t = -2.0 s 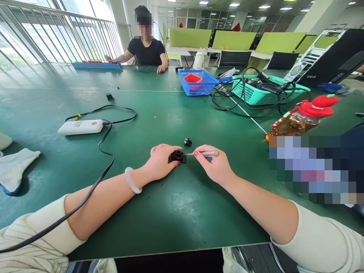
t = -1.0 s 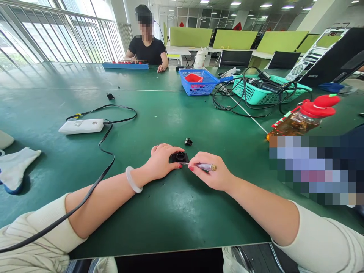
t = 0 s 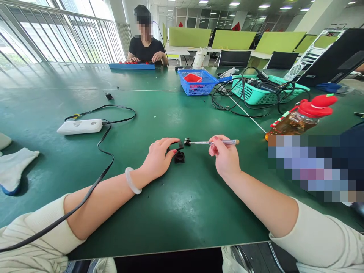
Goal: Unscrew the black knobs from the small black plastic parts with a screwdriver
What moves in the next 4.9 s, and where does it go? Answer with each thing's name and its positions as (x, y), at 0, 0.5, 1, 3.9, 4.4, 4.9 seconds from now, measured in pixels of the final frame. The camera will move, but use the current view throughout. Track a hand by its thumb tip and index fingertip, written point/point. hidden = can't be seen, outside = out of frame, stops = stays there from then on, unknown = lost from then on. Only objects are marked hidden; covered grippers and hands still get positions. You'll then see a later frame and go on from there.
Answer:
small lilac-handled screwdriver: (215, 143) (204, 144) (203, 148) (211, 145) stops
round black knob: (187, 142) (185, 142) (179, 149) hidden hidden hidden
square black plastic base: (179, 158) (179, 158) (172, 155) (65, 176) stops
flat black plastic frame: (176, 147) hidden hidden (69, 163) (67, 163) (66, 162)
left hand: (173, 150)/(179, 142) (174, 150)/(177, 149) (176, 158)/(176, 152) (60, 166)/(62, 165) unknown
right hand: (212, 136)/(210, 143) (199, 141)/(197, 144) (199, 146)/(197, 150) (207, 140)/(204, 146) stops

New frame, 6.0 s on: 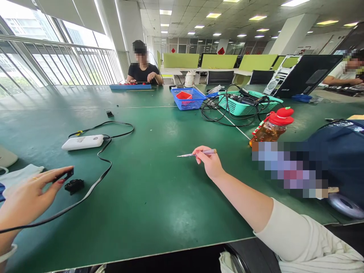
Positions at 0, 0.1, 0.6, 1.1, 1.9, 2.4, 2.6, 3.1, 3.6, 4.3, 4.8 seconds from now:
small lilac-handled screwdriver: (198, 153) (198, 153) (199, 154) (196, 153) (190, 175) (187, 177) (187, 177) (189, 176) (189, 175) (197, 157) (198, 161)
square black plastic base: (75, 186) (77, 185) (78, 183) (167, 191) (176, 160) stops
flat black plastic frame: (72, 183) (72, 184) (74, 184) (164, 189) (173, 160) stops
right hand: (196, 150)/(193, 156) (195, 151)/(193, 156) (195, 151)/(193, 156) (193, 152)/(190, 154) (181, 175)/(185, 177) (177, 179)/(183, 177) (178, 177)/(184, 179) (180, 173)/(184, 178) (181, 172)/(186, 177) (191, 150)/(189, 159) (191, 156)/(190, 166)

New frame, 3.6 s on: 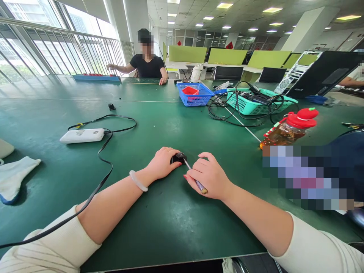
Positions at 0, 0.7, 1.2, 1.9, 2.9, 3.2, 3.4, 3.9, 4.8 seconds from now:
small lilac-handled screwdriver: (196, 177) (205, 158) (206, 163) (198, 174) (205, 152) (205, 155) (202, 158) (205, 158) (202, 162)
round black knob: (180, 156) (180, 155) (181, 156) (180, 155) (181, 145) stops
right hand: (187, 174)/(192, 179) (198, 150)/(195, 160) (198, 157)/(196, 167) (190, 171)/(191, 176) (198, 149)/(198, 152) (199, 150)/(196, 157) (195, 155)/(192, 160) (198, 155)/(196, 163) (195, 160)/(192, 164)

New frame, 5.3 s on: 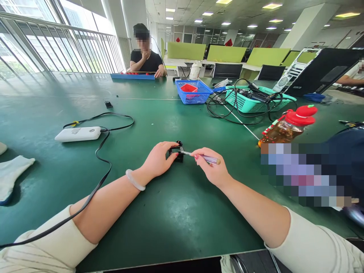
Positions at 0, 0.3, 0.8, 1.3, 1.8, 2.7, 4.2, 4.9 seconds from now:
small lilac-handled screwdriver: (201, 156) (200, 151) (192, 152) (197, 151) (195, 154) (199, 152) (196, 155) (196, 155)
round black knob: (179, 143) (179, 143) (179, 144) (180, 147) (175, 153) hidden hidden hidden
square black plastic base: (179, 158) (179, 158) (177, 158) (170, 155) hidden hidden (66, 174) (65, 173)
flat black plastic frame: (175, 149) (170, 152) hidden hidden hidden hidden (57, 169) (55, 171)
left hand: (176, 153)/(178, 145) (167, 151)/(172, 147) (181, 160)/(184, 153) (175, 157)/(172, 155) (176, 156)/(173, 144) (131, 187)/(134, 185) (67, 165)/(65, 164) (67, 165)/(60, 162)
right hand: (195, 155)/(191, 157) (196, 150)/(193, 151) (188, 155)/(184, 152) (193, 153)/(188, 154) (192, 155)/(187, 155) (198, 152)/(192, 153) (195, 154)/(190, 156) (194, 156)/(189, 157)

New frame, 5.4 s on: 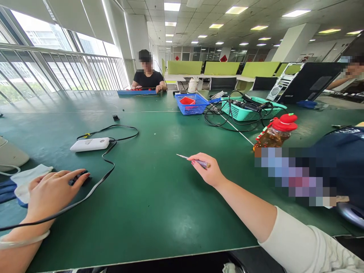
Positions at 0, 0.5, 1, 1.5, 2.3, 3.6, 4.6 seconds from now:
small lilac-handled screwdriver: (194, 161) (194, 160) (194, 160) (195, 160) (194, 160) (193, 170) (189, 175)
square black plastic base: (83, 180) (86, 179) (86, 179) (86, 179) (88, 183) (174, 162) (175, 162)
flat black plastic frame: (76, 179) (79, 175) (77, 176) (86, 176) (86, 181) (172, 161) (172, 161)
left hand: (86, 173)/(84, 171) (74, 177)/(81, 171) (79, 176)/(78, 170) (91, 176)/(90, 169) (93, 178)/(92, 175) (177, 165)/(175, 159) (175, 165)/(175, 159)
right hand: (193, 161)/(188, 162) (193, 161)/(188, 162) (193, 161)/(188, 162) (192, 162)/(188, 162) (193, 162)/(188, 162) (190, 171)/(188, 173) (184, 176)/(183, 178)

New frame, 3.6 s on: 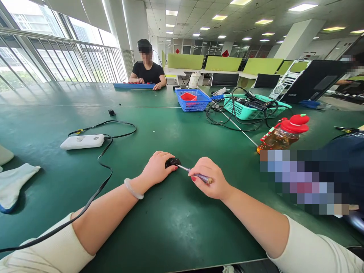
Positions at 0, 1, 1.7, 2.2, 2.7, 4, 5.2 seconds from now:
small lilac-handled screwdriver: (196, 174) (191, 179) stops
right hand: (193, 175)/(190, 178) (186, 181)/(184, 183) (184, 181)/(183, 183) (185, 181)/(183, 182) (185, 181)/(183, 182) (186, 181)/(185, 184) (189, 181)/(187, 184)

